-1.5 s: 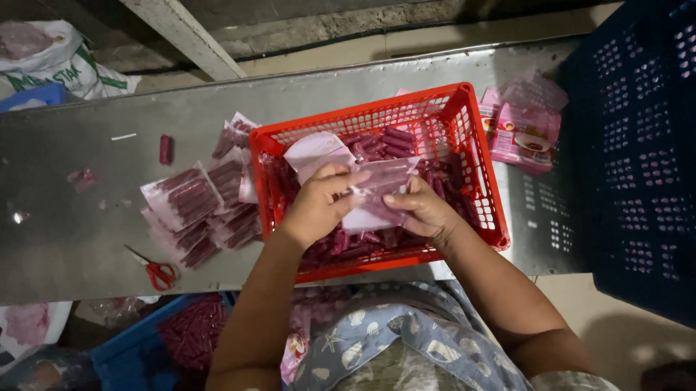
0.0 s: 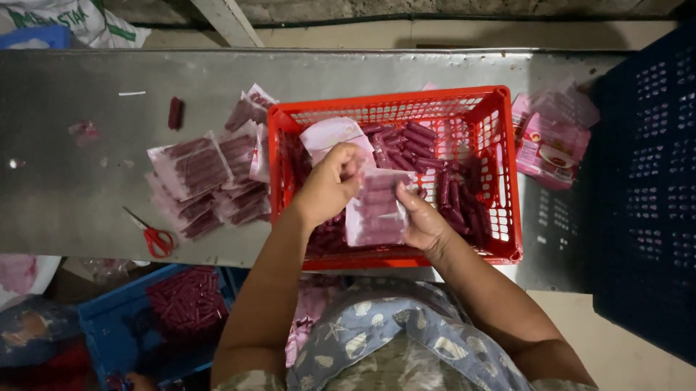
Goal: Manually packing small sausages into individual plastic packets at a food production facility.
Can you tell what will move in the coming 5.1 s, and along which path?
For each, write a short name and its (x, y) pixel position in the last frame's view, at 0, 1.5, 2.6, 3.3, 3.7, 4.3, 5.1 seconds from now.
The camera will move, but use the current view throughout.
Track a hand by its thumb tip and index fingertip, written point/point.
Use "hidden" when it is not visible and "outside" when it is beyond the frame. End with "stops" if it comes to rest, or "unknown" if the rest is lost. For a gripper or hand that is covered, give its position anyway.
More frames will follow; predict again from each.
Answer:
pink plastic sausage packet: (380, 206) (228, 153) (198, 167) stops
pink plastic sausage packet: hidden (345, 171) (360, 173) (425, 194) (469, 207) (549, 198) (533, 204)
left hand: (357, 183)/(365, 161) (205, 142)/(205, 144) (355, 164)/(352, 129) (429, 210)/(426, 192) (447, 203)/(448, 198) (420, 169)/(424, 156) (420, 158)/(425, 150)
right hand: (396, 182)/(371, 193) (409, 166)/(405, 161) (392, 161)/(389, 168) (429, 198)/(428, 206) (495, 200)/(508, 185) (579, 195)/(585, 177) (561, 201)/(563, 179)

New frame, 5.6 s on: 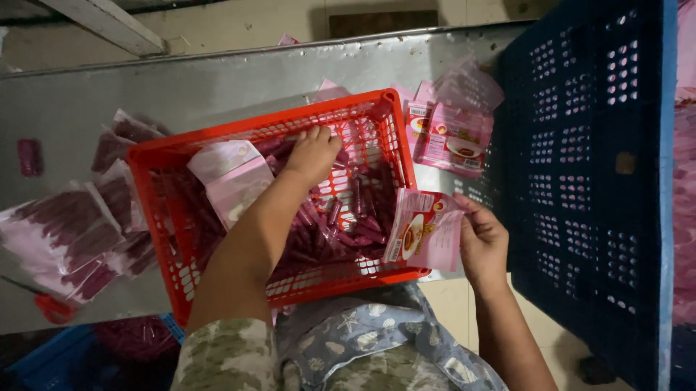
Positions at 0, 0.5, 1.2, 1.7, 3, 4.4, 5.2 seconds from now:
pink plastic sausage packet: (426, 229) (443, 210) (360, 196) (322, 217) (298, 240) (284, 215) (284, 211)
handful of small red sausages: (322, 147) (314, 143) (311, 232) (283, 251) (281, 230) (265, 232) (260, 229)
left hand: (328, 163)/(334, 145) (322, 154)/(324, 128) (319, 246)/(325, 224) (296, 269)/(298, 241) (301, 246)/(298, 227) (277, 255)/(269, 203) (270, 243)/(262, 209)
right hand: (456, 216)/(454, 196) (476, 195)/(481, 173) (358, 181)/(349, 164) (310, 209)/(313, 209) (280, 224)/(281, 222) (309, 201)/(305, 208) (300, 207)/(306, 209)

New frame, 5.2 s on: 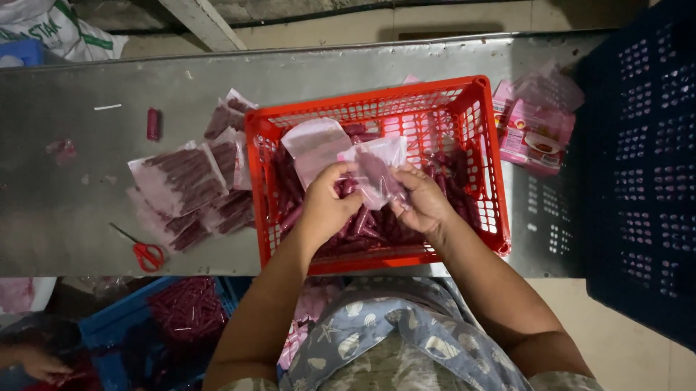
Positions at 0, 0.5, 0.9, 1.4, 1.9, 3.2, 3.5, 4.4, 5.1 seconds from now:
pink plastic sausage packet: (376, 171) (385, 183) (378, 193) (362, 208) (367, 207) (368, 205) (358, 201) (363, 200) (377, 198)
handful of small red sausages: (355, 182) (346, 187) (339, 186) (329, 188) (320, 189) (353, 209) (288, 203) hidden hidden
left hand: (362, 195)/(358, 165) (359, 194)/(350, 173) (353, 196)/(343, 172) (329, 194)/(324, 173) (325, 194)/(315, 175) (339, 194)/(338, 176) (249, 170)/(248, 159) (340, 214)/(336, 188) (373, 204)/(331, 175)
right hand: (389, 171)/(395, 172) (384, 183)/(378, 170) (381, 199)/(377, 184) (378, 195)/(366, 187) (372, 188)/(368, 180) (405, 173)/(358, 181) (399, 178)/(356, 184) (391, 180)/(347, 170) (384, 188)/(384, 179)

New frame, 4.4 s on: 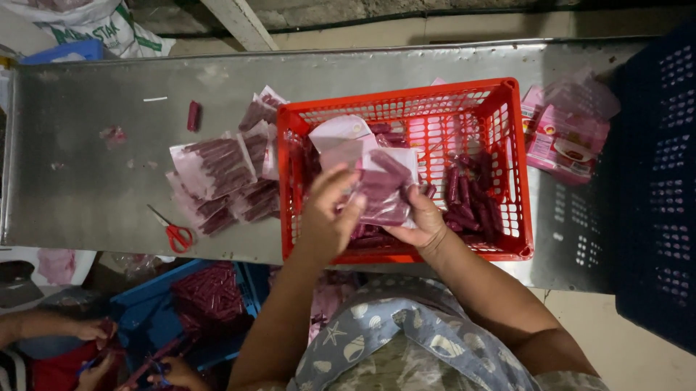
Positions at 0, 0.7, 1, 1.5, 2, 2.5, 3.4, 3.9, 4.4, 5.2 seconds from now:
pink plastic sausage packet: (385, 187) (399, 191) (390, 191) (361, 191) (214, 127) (234, 147) stops
pink plastic sausage packet: (345, 159) (345, 159) (345, 159) (345, 159) (345, 159) (351, 169) (405, 125) (452, 141) (590, 154) (632, 181)
left hand: (362, 199)/(360, 176) (395, 195)/(355, 167) (360, 178)/(362, 180) (363, 179)/(360, 185) (189, 119)/(194, 133) (225, 146)/(201, 134) (414, 150)/(413, 134) (452, 142)/(454, 142) (463, 182)/(475, 160) (489, 184)/(473, 159)
right hand: (413, 171)/(371, 161) (406, 182)/(407, 175) (398, 182)/(396, 174) (393, 179)/(372, 175) (413, 167)/(415, 159) (379, 165)/(387, 161) (407, 143)/(403, 155) (470, 144)/(473, 154) (618, 168)/(610, 172) (637, 196)/(636, 177)

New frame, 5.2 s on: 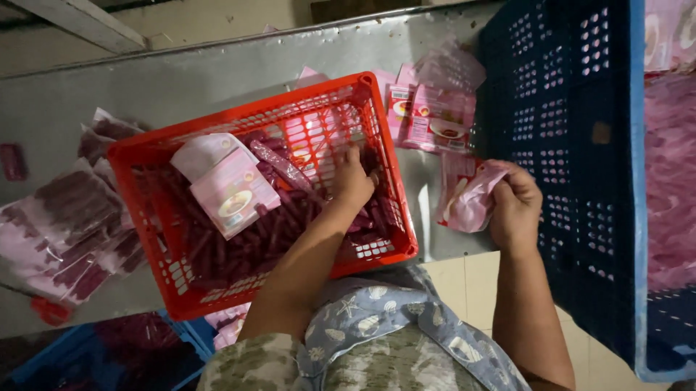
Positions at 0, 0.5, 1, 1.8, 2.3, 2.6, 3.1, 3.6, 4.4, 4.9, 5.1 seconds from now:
pink plastic sausage packet: (470, 193) (437, 209) (334, 212) (235, 313) (243, 309) (244, 300) (302, 205) (256, 232) (216, 277) (222, 281) (207, 300)
handful of small red sausages: (368, 163) (361, 157) (306, 188) (251, 199) (246, 204) (237, 200) (251, 203) (278, 206) (296, 202) (307, 199) (298, 205)
left hand: (377, 176)/(358, 152) (366, 164)/(363, 156) (312, 188)/(293, 169) (251, 195)/(233, 191) (253, 200)/(231, 198) (236, 196)/(219, 193) (264, 204)/(244, 196) (292, 207)/(272, 200) (271, 175)/(272, 155) (308, 204)/(303, 189) (300, 199)/(301, 177)
right hand: (491, 183)/(487, 167) (485, 176)/(483, 170) (370, 151)/(369, 141) (278, 237)/(276, 214) (276, 228)/(276, 220) (286, 215)/(285, 213) (338, 154)/(338, 144) (315, 167)/(305, 151) (299, 170)/(300, 189) (315, 178)/(315, 142) (345, 161)/(323, 137)

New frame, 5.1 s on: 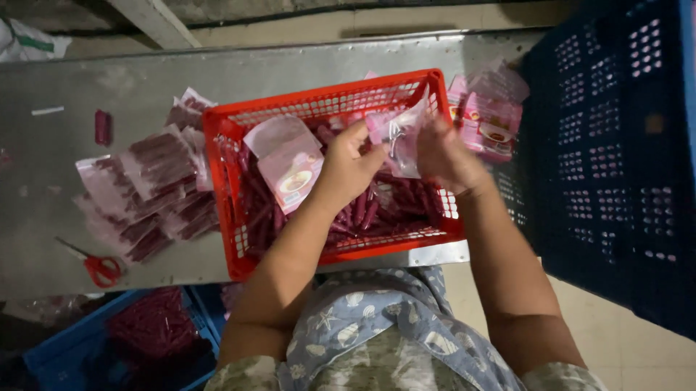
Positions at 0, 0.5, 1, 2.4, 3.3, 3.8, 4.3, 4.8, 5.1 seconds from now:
pink plastic sausage packet: (399, 139) (398, 153) (408, 158) (524, 164) (458, 149) (401, 165) (396, 165) (433, 157) (436, 152)
handful of small red sausages: (389, 155) (396, 159) (409, 170) (520, 180) (452, 168) (400, 180) (397, 179) hidden hidden
few small red sausages: hidden hidden hidden (383, 183) (376, 142) (376, 141) (360, 155) hidden hidden
left hand: (391, 150)/(398, 129) (389, 180)/(398, 137) (396, 192)/(396, 154) (393, 190)/(392, 177) (381, 152)/(377, 140) (383, 156)/(386, 129) (352, 162)/(362, 141) (414, 128)/(408, 121) (433, 140)/(411, 110)
right hand: (441, 114)/(414, 101) (414, 140)/(406, 143) (431, 142)/(409, 153) (575, 163)/(527, 153) (506, 131)/(460, 130) (450, 146)/(402, 145) (457, 144)/(391, 139) (449, 152)/(431, 142) (471, 138)/(428, 132)

